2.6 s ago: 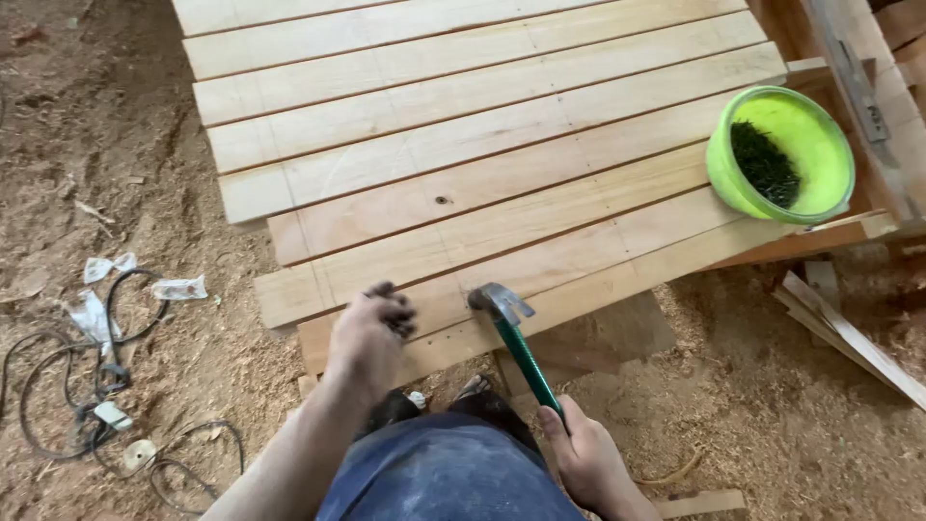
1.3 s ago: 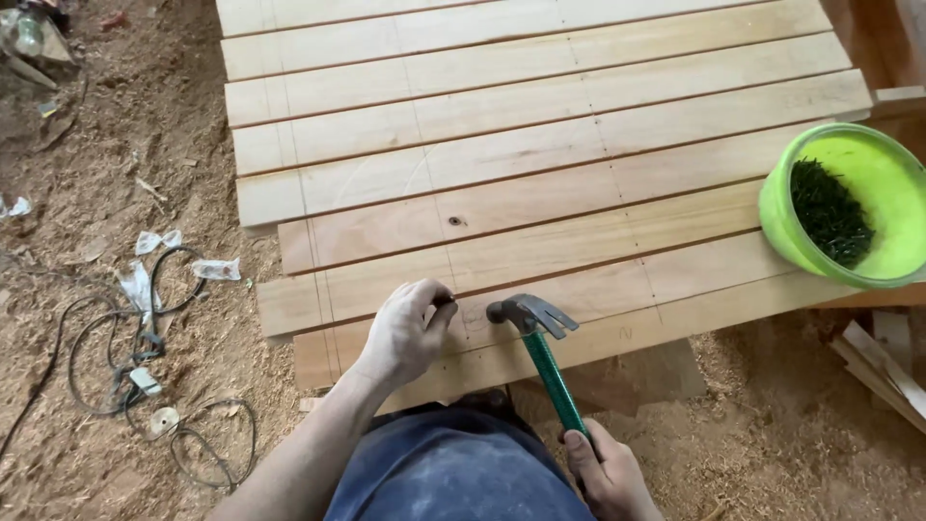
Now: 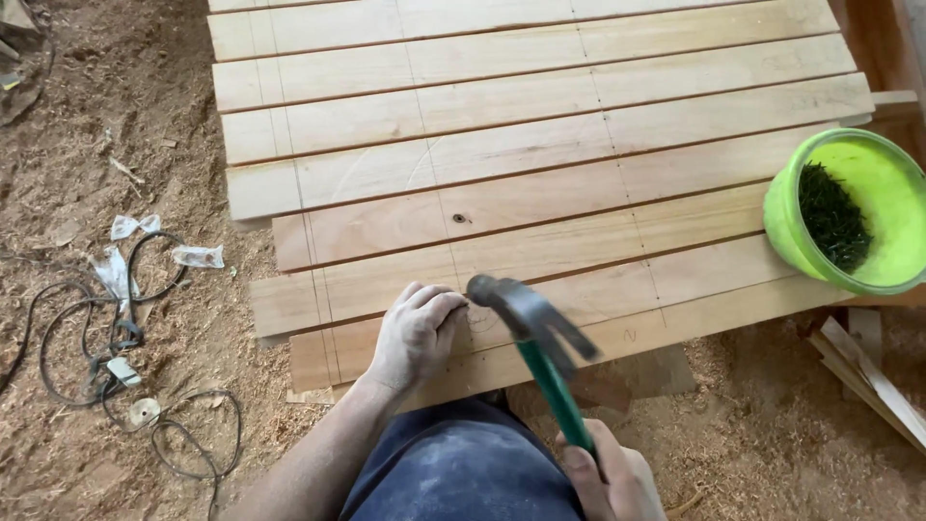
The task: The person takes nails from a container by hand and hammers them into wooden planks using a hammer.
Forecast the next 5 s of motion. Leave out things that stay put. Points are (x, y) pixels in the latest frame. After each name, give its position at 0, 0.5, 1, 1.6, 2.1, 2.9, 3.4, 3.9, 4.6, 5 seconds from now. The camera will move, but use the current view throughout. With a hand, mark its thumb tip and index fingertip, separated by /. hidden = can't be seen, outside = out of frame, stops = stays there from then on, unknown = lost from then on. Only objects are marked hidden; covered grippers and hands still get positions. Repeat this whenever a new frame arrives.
claw hammer with green handle: (547, 373) (524, 362) (518, 356) (548, 343) (579, 345) (517, 370) (551, 362) (542, 357) stops
handful of dark nails: hidden hidden hidden hidden hidden hidden (401, 304) (432, 312) hidden hidden
left hand: (462, 311)/(463, 302) (456, 313)/(460, 305) (410, 297)/(399, 293) (412, 304)/(401, 300) (413, 305)/(404, 302) (406, 306)/(397, 302) (396, 306)/(406, 284) (431, 307)/(436, 295) (449, 287)/(443, 284) (450, 291)/(442, 287)
right hand: (575, 446)/(567, 436) (567, 438)/(567, 426) (560, 429)/(563, 424) (575, 424)/(573, 424) (591, 433)/(585, 427) (555, 432)/(563, 419) (581, 433)/(581, 429) (575, 428)/(574, 425) (564, 421)/(566, 416) (563, 422)/(566, 417)

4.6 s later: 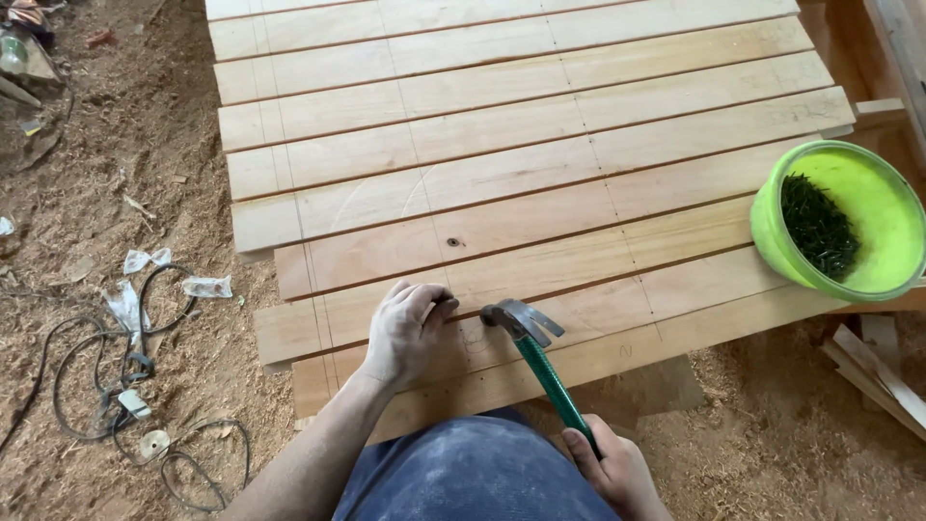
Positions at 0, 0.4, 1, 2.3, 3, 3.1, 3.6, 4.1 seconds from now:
claw hammer with green handle: (541, 368) (542, 368) (555, 377) (599, 385) (519, 360) (531, 342) (544, 345) (541, 347)
left hand: (452, 302)/(446, 299) (453, 306)/(445, 302) (455, 313)/(452, 307) (406, 292)/(396, 286) (410, 295)/(398, 289) (408, 293)/(400, 286) (407, 290)/(395, 280) (445, 319)/(449, 306)
right hand: (571, 432)/(573, 427) (571, 434)/(573, 429) (583, 446)/(577, 436) (587, 430)/(585, 425) (562, 420)/(568, 415) (560, 410)/(571, 408) (565, 409)/(571, 400) (562, 408)/(564, 401)

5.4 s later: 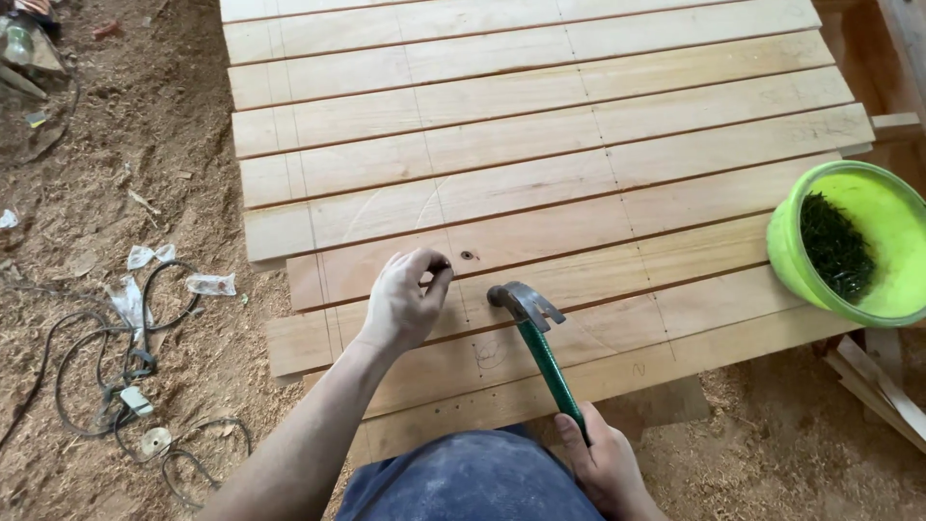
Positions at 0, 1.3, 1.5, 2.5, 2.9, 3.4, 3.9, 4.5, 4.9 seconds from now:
claw hammer with green handle: (543, 353) (514, 342) (590, 340) (556, 314) (525, 326) (529, 336) (539, 330) stops
handful of dark nails: (431, 271) hidden hidden hidden (373, 274) (407, 298) (409, 291) (392, 303) hidden
small dark nail: (447, 271) (456, 295) (463, 303) stops
left hand: (448, 273)/(445, 270) (452, 295)/(456, 288) (442, 289)/(443, 284) (433, 298)/(421, 298) (397, 267)/(392, 265) (397, 293)/(398, 276) (405, 280)/(405, 269) (420, 301)/(416, 299) (416, 302)/(420, 293)
right hand: (563, 417)/(567, 421) (550, 420)/(560, 412) (596, 434)/(582, 414) (569, 413)/(561, 411) (559, 400)/(569, 405) (557, 403)/(570, 403) (563, 407)/(581, 409) (562, 397)/(577, 410) (562, 398)/(575, 406)

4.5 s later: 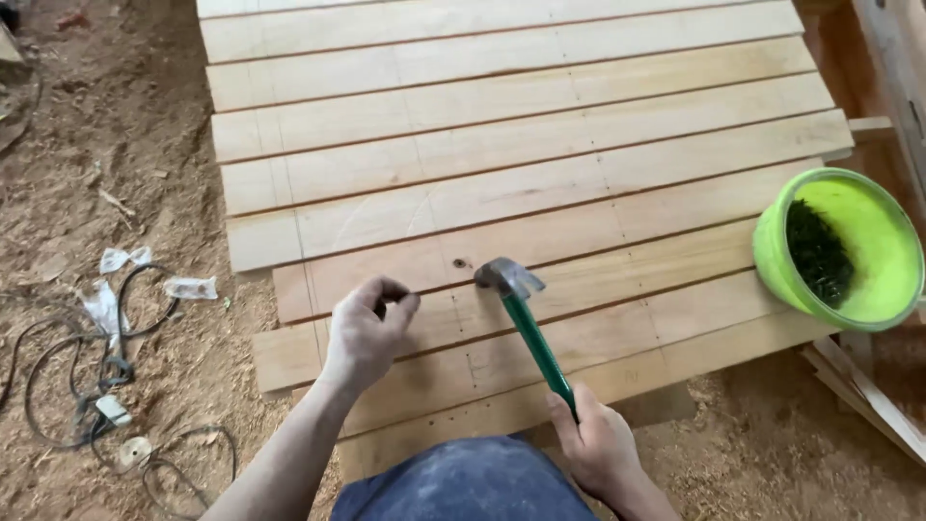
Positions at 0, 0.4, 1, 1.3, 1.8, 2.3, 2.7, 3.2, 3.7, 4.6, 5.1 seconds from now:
claw hammer with green handle: (531, 333) (534, 330) (535, 327) (534, 327) (531, 329) (510, 326) (542, 353) (520, 345) (499, 330) (502, 333) (511, 317)
handful of dark nails: (383, 301) hidden hidden hidden hidden hidden hidden hidden hidden (384, 282) (384, 277)
small dark nail: hidden (420, 290) (449, 265) (448, 266) (450, 273) stops
left hand: (412, 299)/(408, 297) (408, 299)/(412, 291) (447, 268)/(445, 261) (448, 269)/(444, 264) (447, 274)/(445, 267) (447, 278)/(449, 270) (414, 269)/(414, 257) (407, 277)/(398, 272) (408, 280)/(400, 268) (376, 274)/(377, 259) (382, 268)/(383, 255)
right hand: (553, 394)/(568, 406) (554, 394)/(567, 402) (553, 393)/(562, 397) (551, 394)/(563, 405) (549, 394)/(560, 403) (538, 394)/(550, 400) (543, 403)/(544, 386) (538, 407)/(543, 399) (541, 403)/(547, 390) (551, 394)/(549, 376) (534, 379)/(553, 383)

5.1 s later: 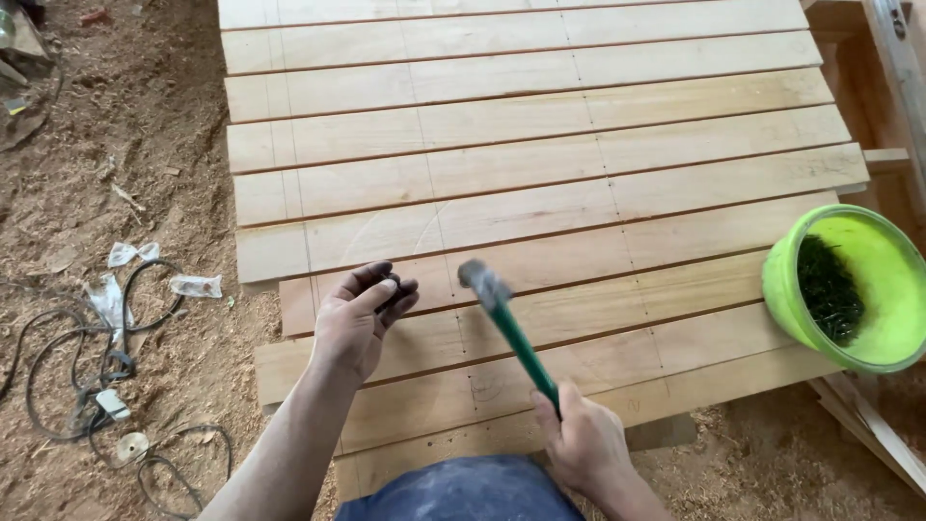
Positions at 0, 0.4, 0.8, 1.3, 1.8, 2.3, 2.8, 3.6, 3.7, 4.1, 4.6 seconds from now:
claw hammer with green handle: (512, 333) (500, 339) (519, 336) (518, 332) (515, 317) (527, 296) (526, 279) (505, 298) (506, 297) (495, 314) (497, 314)
handful of dark nails: (388, 289) (377, 285) hidden hidden hidden hidden (376, 262) (393, 283) (392, 280) (398, 287) (397, 292)
small dark nail: hidden (413, 280) (445, 253) (447, 255) (450, 260) (450, 265) (447, 268) (447, 268) (447, 268) hidden hidden
left hand: (386, 281)/(387, 268) (405, 276)/(405, 274) (443, 256)/(441, 251) (446, 256)/(442, 252) (449, 260)/(443, 255) (449, 265)/(443, 258) (377, 269)/(379, 243) (385, 278)/(391, 260) (385, 272)/(391, 258) (393, 274)/(396, 268) (390, 269)/(396, 272)
right hand: (533, 397)/(552, 401) (535, 409)/(545, 402) (542, 405)/(553, 409) (539, 398)/(555, 413) (536, 393)/(542, 409) (544, 394)/(538, 379) (545, 378)/(540, 378) (565, 365)/(550, 376) (526, 369)/(536, 381) (535, 379)/(542, 378) (519, 381)/(529, 377)

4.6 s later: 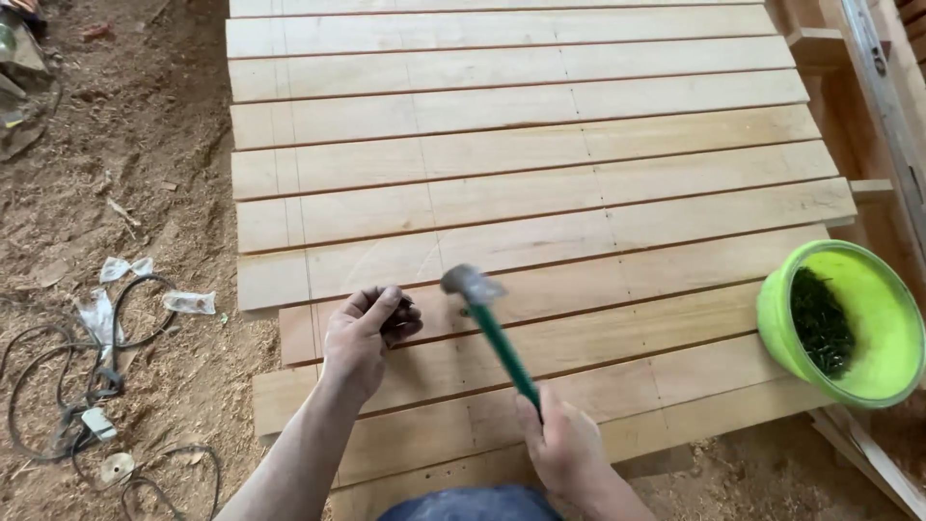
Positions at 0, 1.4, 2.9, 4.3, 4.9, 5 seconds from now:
claw hammer with green handle: (496, 336) (521, 326) (505, 305) (487, 313) (533, 282) (560, 318)
handful of dark nails: (396, 314) hidden hidden (394, 293) stops
left hand: (390, 291)/(396, 294) (439, 262)/(437, 258) (442, 269)/(439, 263) (389, 285)/(389, 271) (389, 285)/(388, 281) (387, 281)/(391, 283)
right hand: (518, 404)/(527, 399) (535, 394)/(545, 394) (521, 388)/(534, 398) (506, 378)/(524, 391) (539, 368)/(543, 370) (550, 385)/(545, 381)

